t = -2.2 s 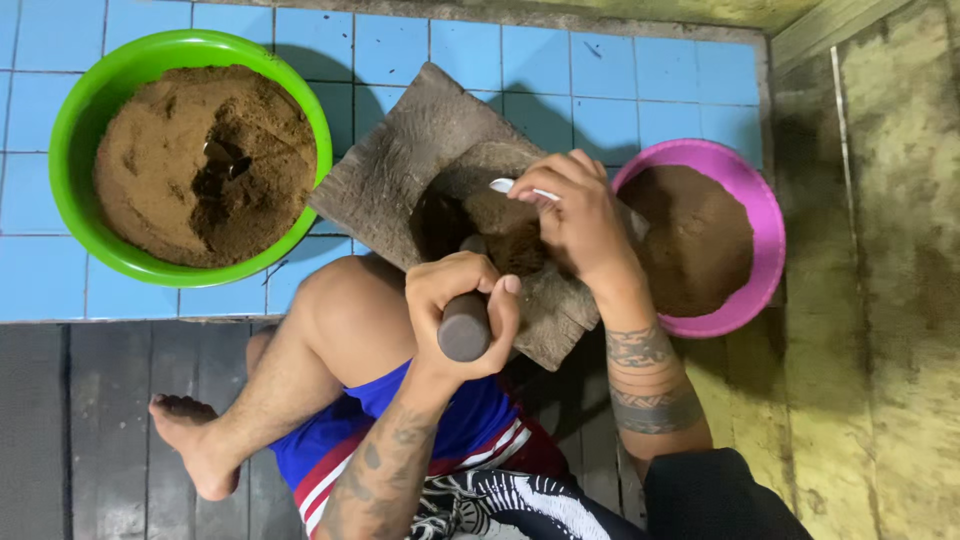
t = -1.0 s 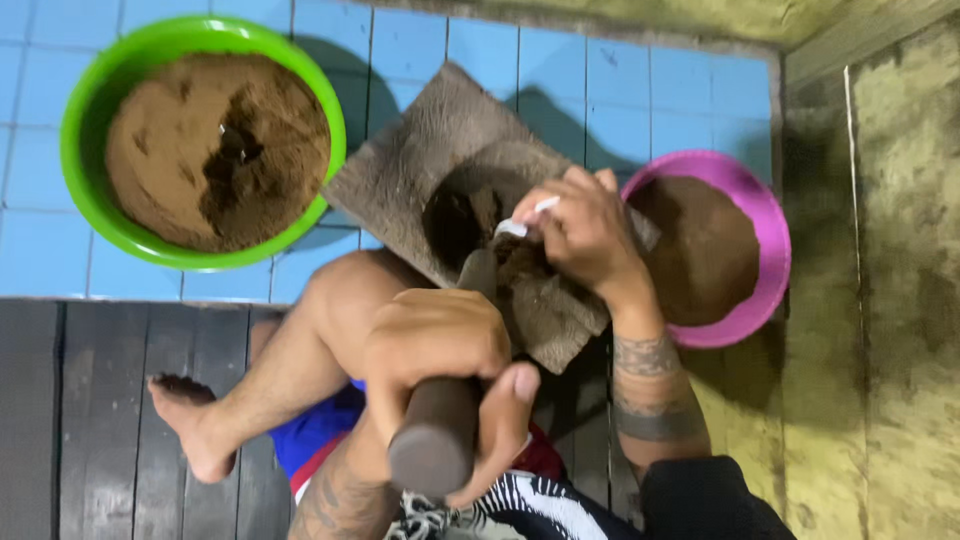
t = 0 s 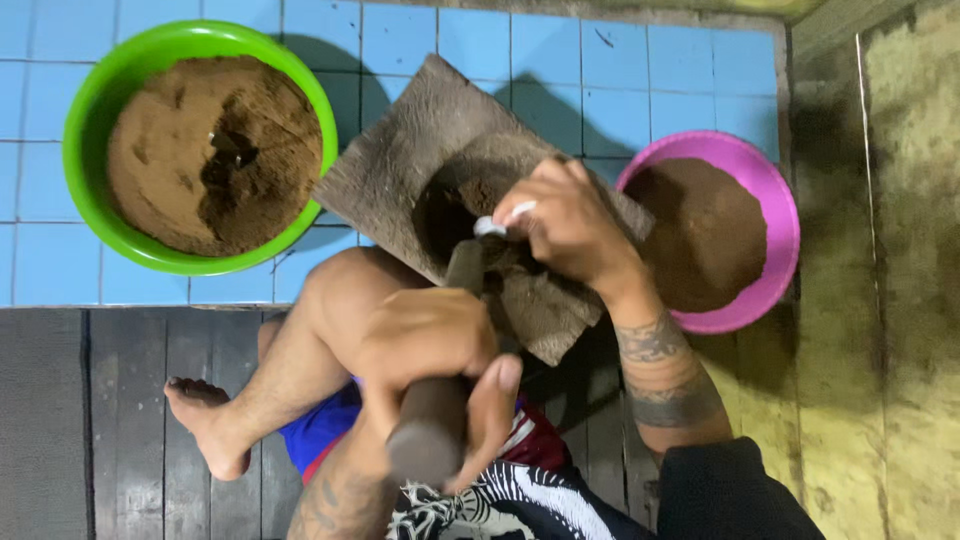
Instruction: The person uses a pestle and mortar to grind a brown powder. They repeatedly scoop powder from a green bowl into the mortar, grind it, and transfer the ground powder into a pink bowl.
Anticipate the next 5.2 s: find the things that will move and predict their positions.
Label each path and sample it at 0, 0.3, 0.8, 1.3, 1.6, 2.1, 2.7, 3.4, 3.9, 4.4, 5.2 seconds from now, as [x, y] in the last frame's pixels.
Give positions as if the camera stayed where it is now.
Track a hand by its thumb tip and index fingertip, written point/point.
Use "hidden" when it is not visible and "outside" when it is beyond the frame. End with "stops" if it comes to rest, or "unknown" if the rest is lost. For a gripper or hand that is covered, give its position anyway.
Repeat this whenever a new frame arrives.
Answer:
dark wooden pestle: [438, 397] [435, 308] [441, 310] [440, 310] [438, 312] [436, 319] [412, 203] [398, 170] [376, 181] [389, 268] [474, 328]
white plastic spoon: [506, 219] [522, 190] [543, 253] [542, 258] [533, 248] [532, 236] [539, 234] [481, 247] [526, 259] [535, 230] [542, 191]
left hand: [512, 348]/[480, 406] [485, 271]/[466, 317] [485, 278]/[461, 318] [484, 279]/[460, 317] [481, 275]/[457, 315] [483, 279]/[461, 322] [409, 139]/[400, 188] [450, 140]/[422, 186] [426, 150]/[411, 201] [432, 228]/[427, 276] [514, 292]/[499, 334]
right hand: [502, 212]/[494, 228] [519, 187]/[514, 189] [536, 251]/[535, 250] [536, 254]/[534, 254] [525, 247]/[528, 243] [531, 237]/[526, 231] [515, 237]/[533, 232] [474, 272]/[473, 260] [510, 272]/[510, 269] [525, 239]/[528, 233] [534, 190]/[532, 187]

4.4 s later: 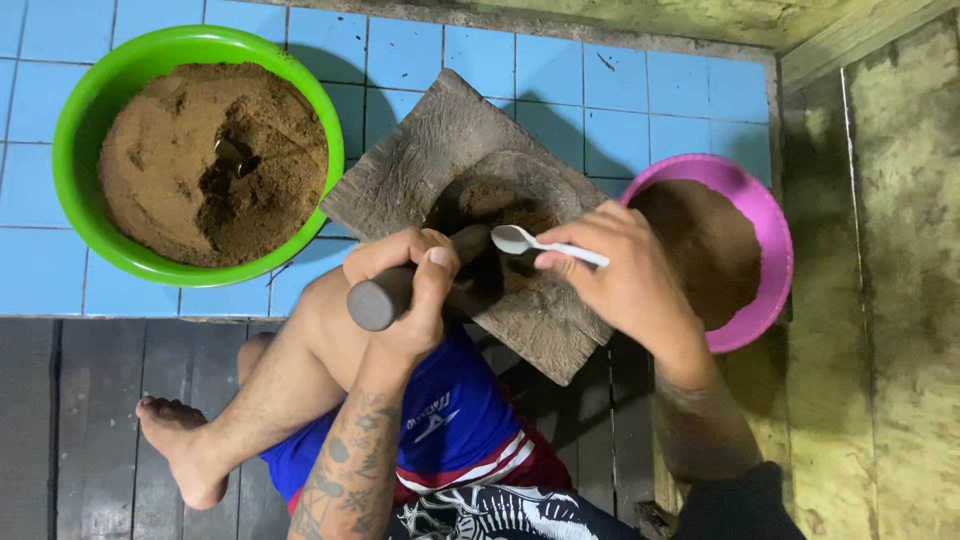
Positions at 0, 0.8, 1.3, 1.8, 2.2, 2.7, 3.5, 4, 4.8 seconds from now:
dark wooden pestle: [402, 282] [492, 345] [459, 325] [440, 325] [455, 343] [448, 355] [435, 365] [445, 330] [451, 317]
white plastic spoon: [546, 246] [553, 207] [532, 221] [518, 217] [568, 199] [543, 208] [524, 226] [488, 218] [523, 246]
left hand: [448, 243]/[440, 291] [535, 310]/[517, 352] [510, 296]/[484, 333] [491, 288]/[472, 329] [509, 306]/[490, 362] [511, 313]/[486, 361] [497, 328]/[473, 382] [499, 298]/[480, 341] [505, 294]/[477, 328]
right hand: [537, 255]/[539, 249] [546, 207]/[544, 204] [525, 227]/[516, 216] [527, 231]/[508, 220] [570, 198]/[561, 199] [544, 211]/[532, 211] [537, 253]/[515, 235] [496, 216]/[482, 232] [531, 254]/[523, 251]

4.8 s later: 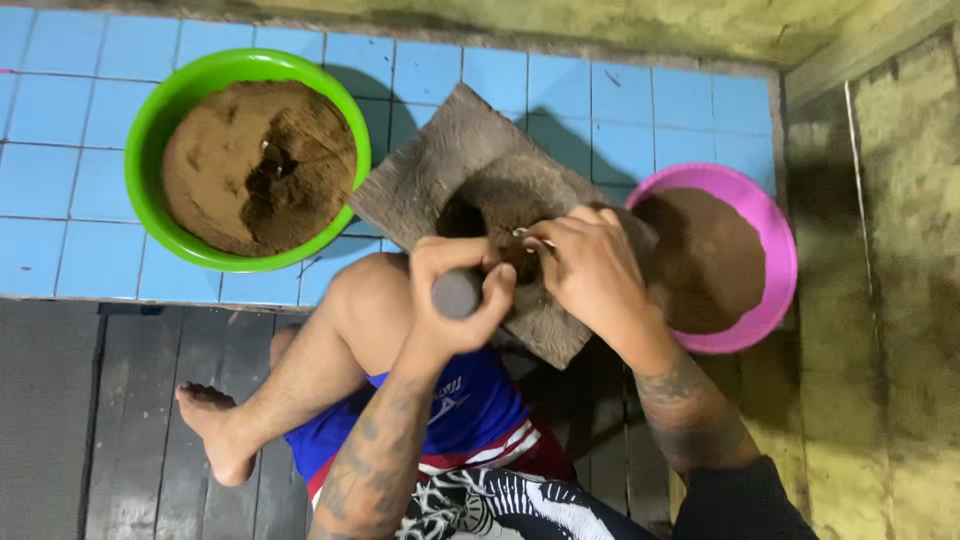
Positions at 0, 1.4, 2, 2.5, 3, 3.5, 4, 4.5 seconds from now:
dark wooden pestle: [461, 285] [444, 358] [463, 346] [447, 336] [471, 337] [459, 358] [449, 333] [475, 332]
white plastic spoon: [530, 237] [516, 219] [517, 235] [529, 227] [513, 227] [519, 223] [526, 231] [518, 224]
left hand: [508, 265]/[483, 297] [507, 317]/[479, 363] [534, 313]/[497, 359] [511, 297]/[464, 345] [528, 299]/[497, 348] [529, 321]/[489, 371] [504, 312]/[478, 345] [536, 298]/[502, 343]
right hand: [537, 244]/[530, 242] [519, 216]/[511, 234] [521, 231]/[517, 247] [529, 226]/[535, 248] [513, 234]/[518, 243] [520, 219]/[511, 229] [532, 233]/[524, 242] [518, 219]/[511, 236]

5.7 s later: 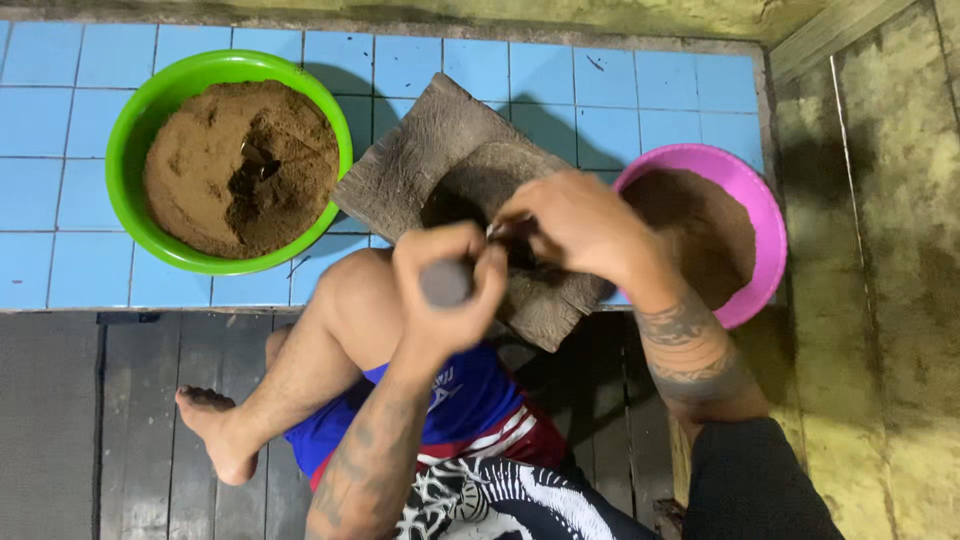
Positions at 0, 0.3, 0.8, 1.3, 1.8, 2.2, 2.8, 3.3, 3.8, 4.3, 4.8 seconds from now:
dark wooden pestle: [451, 278] [419, 297] [433, 315] [429, 271] [428, 288] [417, 289] [426, 297] [419, 305] [424, 298] [423, 282] [459, 270]
white plastic spoon: [497, 229] [500, 215] [505, 193] [533, 197] [514, 195] [553, 202] [550, 226] [545, 214] [548, 213] [529, 199] [527, 189]
left hand: [499, 255]/[476, 288] [464, 261]/[463, 309] [478, 277]/[468, 324] [469, 240]/[463, 278] [472, 260]/[463, 297] [457, 250]/[451, 293] [470, 263]/[456, 302] [461, 269]/[451, 310] [469, 264]/[456, 302] [473, 253]/[462, 289] [504, 245]/[485, 278]
right hand: [533, 234]/[503, 228] [522, 224]/[516, 219] [513, 196]/[495, 198] [540, 203]/[535, 207] [528, 202]/[506, 203] [562, 196]/[550, 199] [544, 220]/[541, 222] [542, 205]/[543, 211] [545, 204]/[547, 212] [525, 198]/[524, 196] [523, 185]/[520, 189]

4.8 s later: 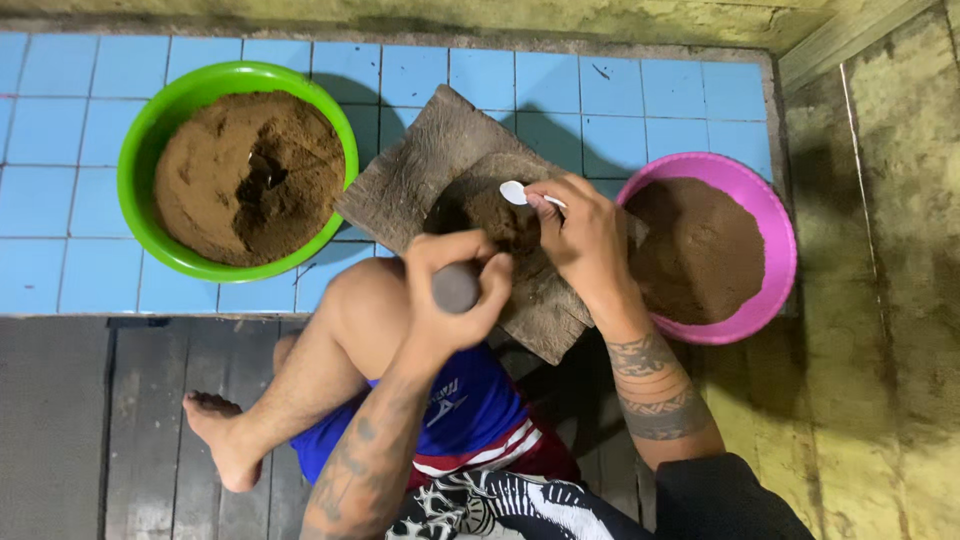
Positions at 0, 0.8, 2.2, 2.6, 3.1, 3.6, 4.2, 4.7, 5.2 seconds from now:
dark wooden pestle: [461, 280] [428, 307] [427, 265] [439, 289] [431, 279] [443, 303] [437, 270] [440, 292] [443, 285]
white plastic spoon: [531, 197] [526, 217] [537, 195] [519, 179] [537, 183] [527, 175] [545, 203] [514, 182] [540, 188]
left hand: [506, 255]/[487, 289] [478, 270]/[471, 312] [468, 240]/[459, 279] [479, 252]/[472, 298] [475, 246]/[468, 286] [480, 264]/[463, 310] [476, 241]/[462, 278] [484, 262]/[469, 300] [486, 257]/[476, 292]
right hand: [527, 193]/[524, 196] [531, 223]/[523, 226] [545, 191]/[536, 196] [525, 177]/[509, 179] [541, 174]/[534, 183] [536, 175]/[521, 179] [553, 206]/[545, 211] [513, 175]/[508, 183] [550, 181]/[535, 186]

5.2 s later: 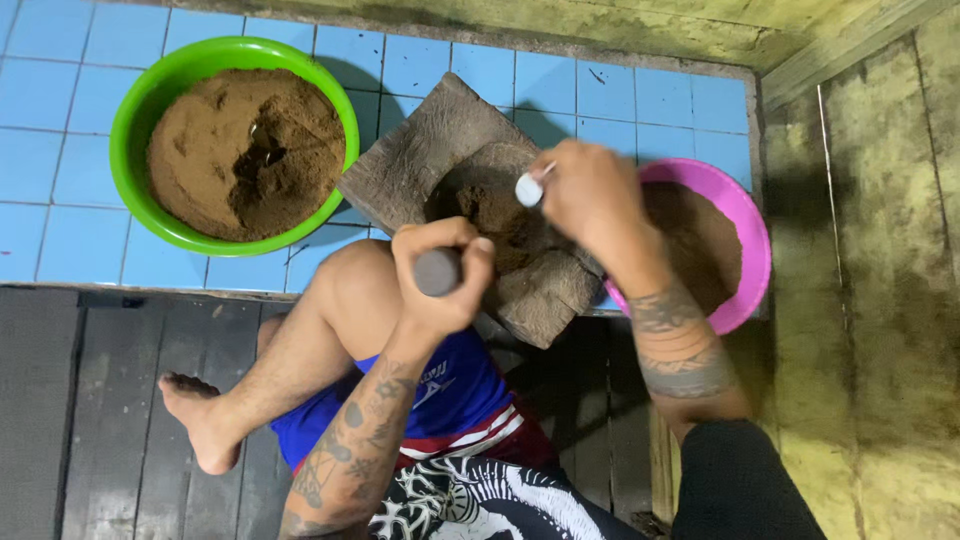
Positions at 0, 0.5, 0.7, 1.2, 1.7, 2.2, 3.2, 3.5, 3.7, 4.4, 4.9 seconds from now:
dark wooden pestle: [442, 267] [467, 288] [461, 334] [452, 310] [446, 318] [425, 323] [428, 270] [424, 267] [427, 264] [423, 255] [394, 191]
white plastic spoon: [535, 181] [493, 170] [491, 211] [514, 212] [496, 216] [510, 214] [547, 232] [562, 212] [558, 215] [534, 252] [522, 242]
left hand: [485, 240]/[474, 275] [504, 255]/[481, 296] [515, 299]/[486, 342] [508, 275]/[478, 318] [503, 282]/[473, 330] [487, 271]/[471, 313] [470, 240]/[456, 280] [472, 233]/[454, 275] [473, 231]/[456, 278] [471, 236]/[449, 261] [423, 168]/[411, 200]
right hand: [545, 174]/[530, 179] [493, 167]/[484, 172] [491, 214]/[482, 220] [510, 207]/[501, 214] [498, 204]/[485, 216] [501, 217]/[500, 224] [549, 231]/[540, 232] [558, 210]/[551, 209] [566, 219]/[552, 217] [528, 254]/[526, 252] [532, 240]/[518, 247]

